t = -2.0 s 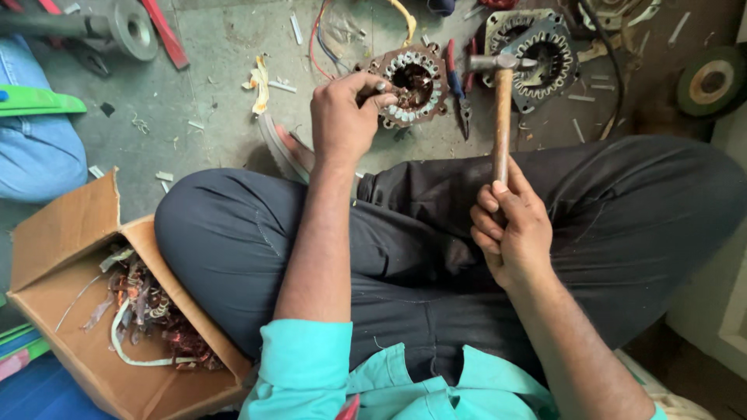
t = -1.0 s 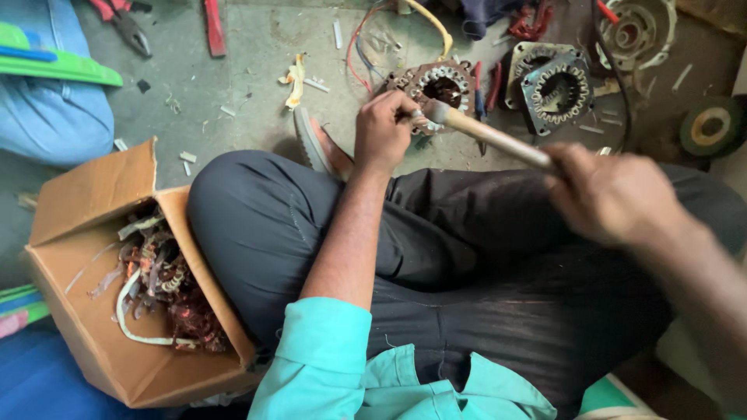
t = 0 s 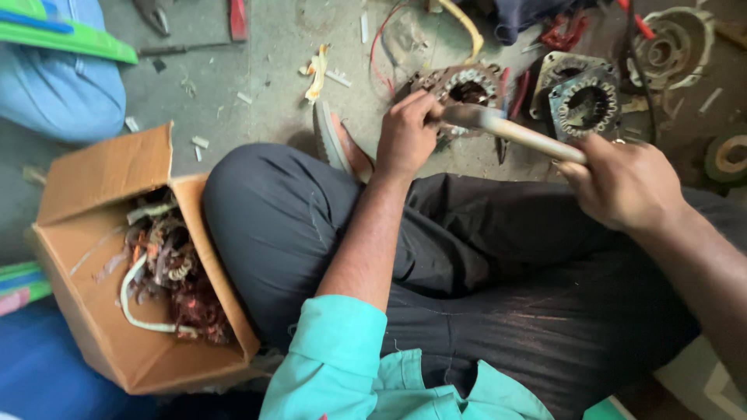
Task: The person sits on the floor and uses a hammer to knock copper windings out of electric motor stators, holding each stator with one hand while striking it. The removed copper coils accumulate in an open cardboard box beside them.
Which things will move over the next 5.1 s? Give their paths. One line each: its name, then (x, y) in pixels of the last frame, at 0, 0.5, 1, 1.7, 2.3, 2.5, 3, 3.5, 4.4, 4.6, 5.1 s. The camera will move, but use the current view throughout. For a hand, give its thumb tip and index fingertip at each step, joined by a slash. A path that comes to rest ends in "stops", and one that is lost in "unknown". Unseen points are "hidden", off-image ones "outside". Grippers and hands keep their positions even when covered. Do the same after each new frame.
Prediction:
wooden-handled hammer: (519, 134) (512, 139) (520, 150) (545, 170) (555, 97) (535, 104) (557, 102) (518, 156) (477, 165) (604, 160) (474, 161)
rusty stator with copper windings: (469, 96) (469, 96) (469, 96) (469, 96) (464, 95) (465, 93) (467, 87) (474, 86) (472, 79) stops
thin metal punch: (438, 119) (441, 114) (447, 114) (450, 115) (481, 89) stops
left hand: (437, 116)/(433, 111) (435, 113)/(433, 108) (434, 111)/(435, 107) (436, 113)/(434, 103) (453, 142)/(429, 67) (439, 135)/(440, 47) (456, 126)/(434, 62) (460, 124)/(447, 60) (463, 133)/(433, 65) (461, 129)/(433, 64) (458, 123)/(436, 65)
right hand: (560, 166)/(580, 156) (562, 170)/(578, 159) (552, 168)/(572, 155) (555, 162)/(572, 148) (577, 135)/(601, 138) (572, 141)/(598, 143) (552, 200)/(549, 166) (532, 230)/(533, 202) (492, 218)/(470, 225) (551, 220)/(524, 218) (477, 211)/(463, 222)

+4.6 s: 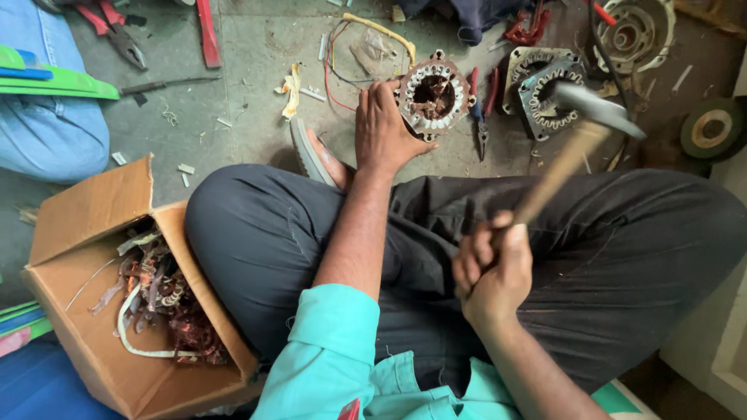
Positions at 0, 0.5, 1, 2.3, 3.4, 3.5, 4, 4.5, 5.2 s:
wooden-handled hammer: (560, 166) (444, 174) (526, 156) (578, 125) (511, 137) (506, 142) (481, 173) (463, 148) (478, 161)
thin metal punch: (445, 102) (445, 102) (445, 102) (415, 109) (419, 113) (420, 113) (427, 116) (426, 108) (428, 102)
left hand: (433, 141)/(397, 84) (430, 136)/(401, 84) (423, 147)/(395, 107) (427, 115)/(423, 101) (406, 118)/(423, 106) (406, 119)/(424, 107) (414, 119)/(420, 111) (413, 110)/(423, 106) (415, 104)/(426, 103)
right hand: (517, 226)/(493, 226) (451, 221)/(440, 233) (514, 212)/(495, 219) (557, 189)/(530, 194) (501, 202)/(489, 202) (491, 210)/(487, 198) (477, 226)/(496, 190) (472, 222)/(483, 180) (473, 219)/(483, 175)

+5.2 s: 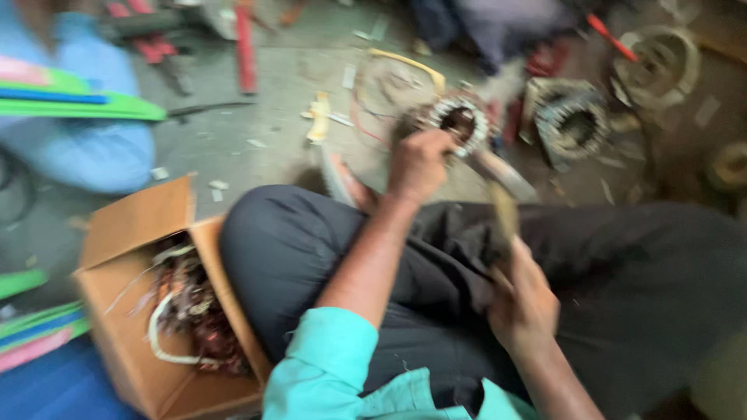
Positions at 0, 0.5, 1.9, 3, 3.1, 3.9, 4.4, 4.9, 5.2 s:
wooden-handled hammer: (504, 210) (486, 208) (537, 234) (507, 209) (558, 243) (566, 247) (505, 203) (548, 259) (539, 201)
rusty stator with copper windings: (458, 124) (458, 124) (458, 124) (473, 124) (471, 125) (471, 128) (471, 126) (474, 124) (476, 122)
left hand: (439, 147)/(450, 147) (441, 155)/(449, 154) (447, 158)/(452, 151) (466, 171)/(443, 96) (462, 172)/(441, 98) (461, 174)/(441, 102) (463, 172)/(441, 100) (464, 171)/(440, 100) (473, 167)/(453, 101)
right hand: (498, 269)/(510, 226) (499, 283)/(513, 245) (522, 279)/(545, 251) (520, 281)/(530, 247) (535, 289)/(561, 265) (522, 276)/(535, 245) (515, 279)/(529, 240) (513, 274)/(529, 236) (529, 272)/(555, 230)

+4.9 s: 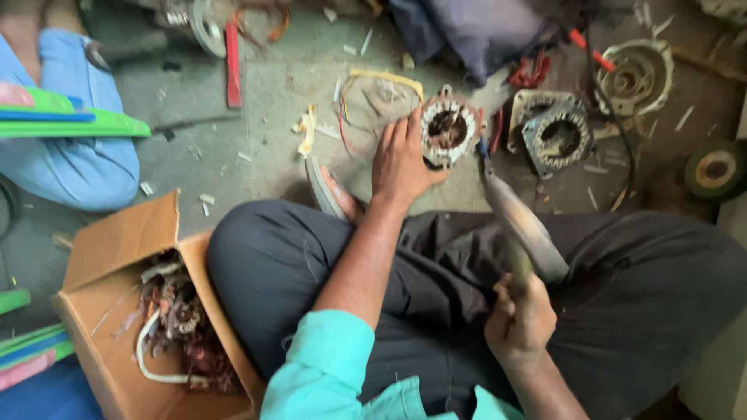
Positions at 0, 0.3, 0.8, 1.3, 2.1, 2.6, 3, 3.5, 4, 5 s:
wooden-handled hammer: (519, 254) (510, 199) (532, 191) (517, 191) (548, 183) (508, 180) (539, 169) (511, 172) (514, 167) (499, 185)
thin metal punch: hidden hidden (440, 125) hidden hidden (419, 123) (437, 132) (418, 143) (431, 149) (418, 144)
left hand: (443, 174)/(416, 106) (450, 170)/(427, 107) (440, 133)/(437, 122) (440, 175)/(434, 99) (412, 147)/(430, 125) (426, 117)/(416, 129) (437, 140)/(436, 127) (419, 147)/(427, 140) (418, 148)/(436, 143) (420, 150)/(425, 140)
right hand: (488, 270)/(500, 232) (505, 268)/(526, 227) (508, 262)/(538, 223) (509, 252)/(518, 211) (527, 235)/(534, 199) (495, 234)/(503, 195) (516, 228)/(535, 184) (495, 230)/(508, 190) (493, 235)/(516, 192) (495, 255)/(513, 211)

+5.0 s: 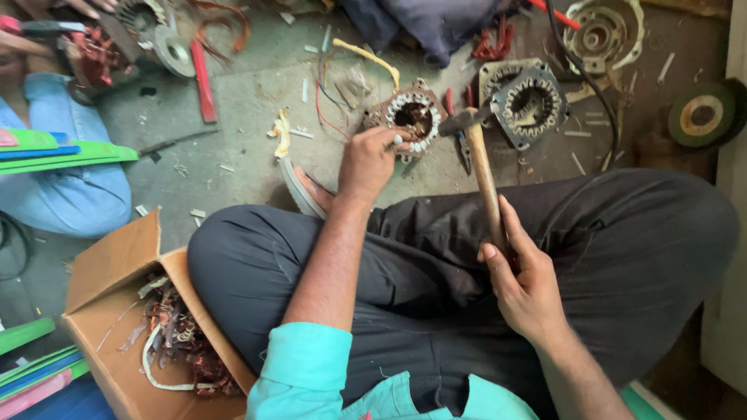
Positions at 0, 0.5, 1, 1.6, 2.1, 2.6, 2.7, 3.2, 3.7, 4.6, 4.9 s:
wooden-handled hammer: (483, 175) (465, 163) (457, 165) (484, 180) (483, 173) (481, 179) (480, 188) (505, 184) (465, 175) (475, 173) (514, 160)
thin metal punch: (398, 140) (415, 139) (415, 135) (432, 131) (427, 126) (430, 132) (431, 132) (433, 132) (430, 131) (436, 127) (433, 119)
left hand: (402, 147)/(405, 136) (404, 140)/(419, 130) (409, 137)/(414, 129) (422, 130)/(429, 122) (419, 130)/(427, 124) (420, 129)/(427, 126) (419, 132)/(428, 127) (420, 133)/(428, 129) (416, 134)/(426, 132) (423, 133)/(432, 130) (431, 121)/(439, 118)
right hand: (485, 250)/(501, 201) (457, 206)/(471, 167) (460, 214)/(465, 183) (487, 231)/(494, 196) (496, 234)/(504, 199) (494, 241)/(503, 205) (495, 247)/(503, 213) (502, 235)/(508, 203) (485, 239)/(490, 202) (493, 232)/(500, 198) (516, 224)/(518, 193)

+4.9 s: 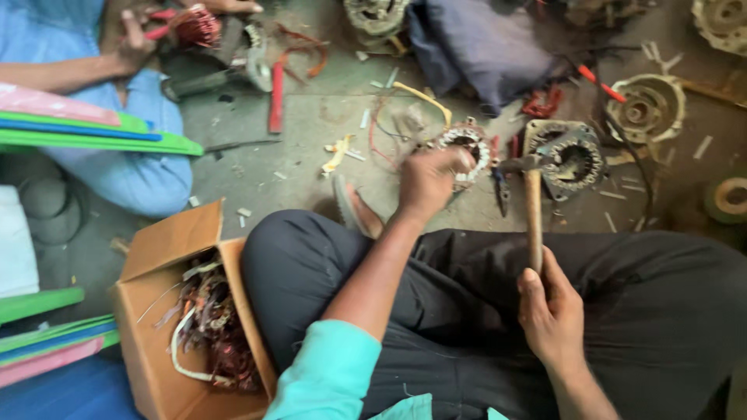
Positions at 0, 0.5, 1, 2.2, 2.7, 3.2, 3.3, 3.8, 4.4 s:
wooden-handled hammer: (533, 212) (531, 218) (521, 219) (514, 241) (490, 225) (548, 211) (556, 210) (539, 211) (539, 209)
thin metal punch: (460, 163) (449, 167) (448, 171) (459, 179) (448, 172) (422, 135) (399, 129) hidden hidden
left hand: (457, 165)/(466, 163) (459, 173)/(454, 163) (439, 173)/(449, 164) (441, 178)/(455, 173) (443, 176)/(452, 173) (423, 137)/(421, 134) (416, 134)/(412, 128) (457, 196)/(435, 129) (439, 185)/(440, 118)
right hand: (529, 274)/(534, 245) (524, 278)/(532, 248) (516, 279)/(521, 246) (510, 286)/(520, 254) (503, 289)/(514, 255) (534, 277)/(545, 245) (540, 273)/(549, 241) (530, 276)/(537, 244) (532, 273)/(538, 243)

